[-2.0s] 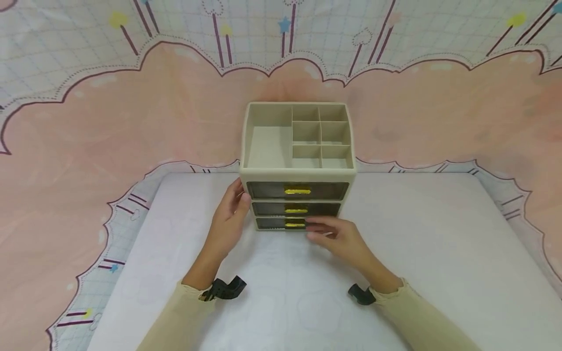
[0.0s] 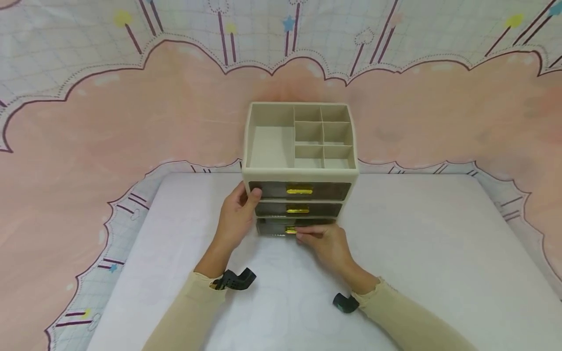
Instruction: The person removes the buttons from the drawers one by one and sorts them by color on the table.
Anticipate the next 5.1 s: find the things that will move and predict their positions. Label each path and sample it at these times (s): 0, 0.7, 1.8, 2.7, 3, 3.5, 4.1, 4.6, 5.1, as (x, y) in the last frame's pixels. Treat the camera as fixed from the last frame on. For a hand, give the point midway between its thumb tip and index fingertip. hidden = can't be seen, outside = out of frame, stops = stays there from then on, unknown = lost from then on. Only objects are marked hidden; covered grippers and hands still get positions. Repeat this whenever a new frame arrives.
translucent drawer with gold handle: (295, 228) (297, 236) (299, 244) stops
green button with white base: hidden (280, 238) (280, 238) (280, 238) (280, 238) (282, 246) (283, 245) (287, 242) (307, 239)
right hand: (291, 235) (293, 252) (297, 271) (288, 248) (273, 243) (272, 245) (271, 246) (273, 243) (295, 241)

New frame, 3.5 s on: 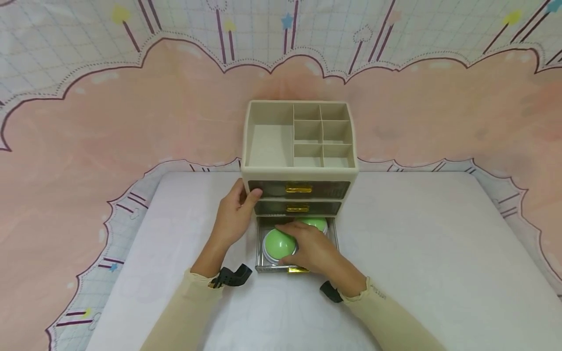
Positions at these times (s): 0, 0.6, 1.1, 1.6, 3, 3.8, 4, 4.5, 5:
green button with white base: (280, 245) (282, 244) (285, 240) (305, 238) (368, 216) (360, 208) stops
right hand: (271, 245) (269, 245) (272, 242) (294, 240) (360, 214) (353, 205) stops

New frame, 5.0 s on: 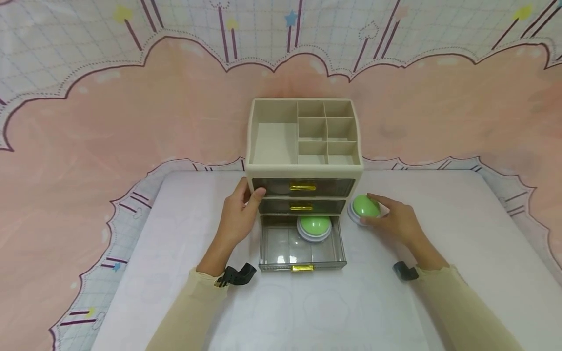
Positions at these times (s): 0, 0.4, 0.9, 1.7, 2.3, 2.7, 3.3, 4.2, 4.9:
green button with white base: (314, 226) (314, 226) (314, 226) (312, 227) (312, 228) (308, 233) (308, 237) (313, 240) (322, 240)
right hand: (359, 207) (358, 210) (330, 230) (307, 234) (301, 235) (305, 235) (300, 238) (304, 240) (316, 239)

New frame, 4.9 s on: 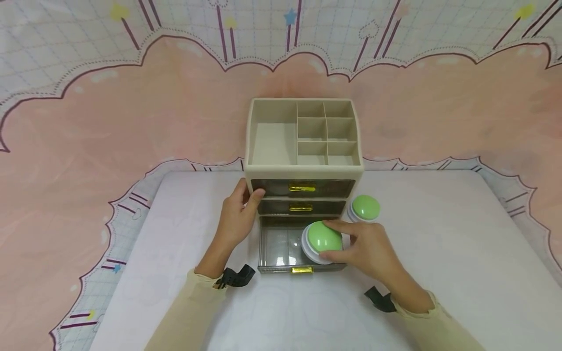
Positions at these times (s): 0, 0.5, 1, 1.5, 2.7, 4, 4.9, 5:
green button with white base: (322, 241) (344, 237) (371, 228) (394, 213) (404, 205) (399, 209) stops
right hand: (316, 240) (338, 236) (366, 228) (389, 212) (398, 201) (391, 206) (337, 250) (330, 261)

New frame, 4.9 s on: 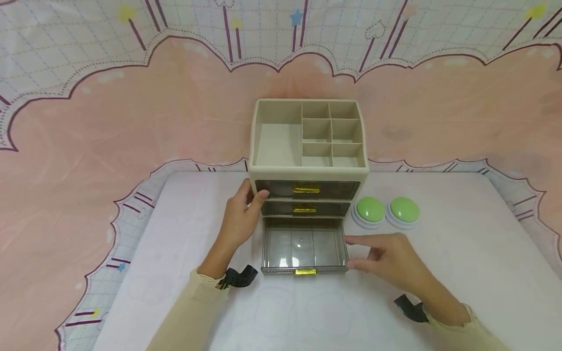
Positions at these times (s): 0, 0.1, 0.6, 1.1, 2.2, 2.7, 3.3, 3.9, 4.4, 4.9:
translucent drawer with gold handle: (305, 248) (305, 248) (305, 248) (305, 248) (303, 233) (302, 233) (303, 233) (303, 228) stops
right hand: (341, 252) (333, 263) (318, 275) (319, 270) (315, 238) (308, 246) (299, 245) (300, 232) (301, 229) (304, 218)

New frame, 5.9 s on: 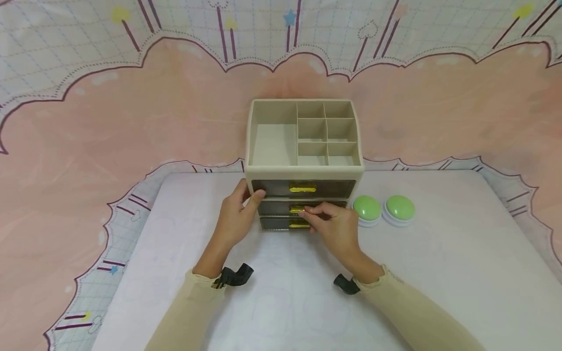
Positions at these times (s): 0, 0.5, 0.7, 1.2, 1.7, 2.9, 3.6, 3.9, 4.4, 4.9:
translucent drawer with gold handle: (300, 210) (302, 219) (303, 226) (303, 234) stops
pink button with white base: hidden (319, 217) (319, 217) (319, 217) (319, 217) (319, 223) (319, 225) (320, 224) (342, 215) (385, 217)
right hand: (297, 214) (299, 232) (300, 243) (301, 260) (301, 266) (308, 224) (307, 228) (309, 227) (337, 219) (378, 221)

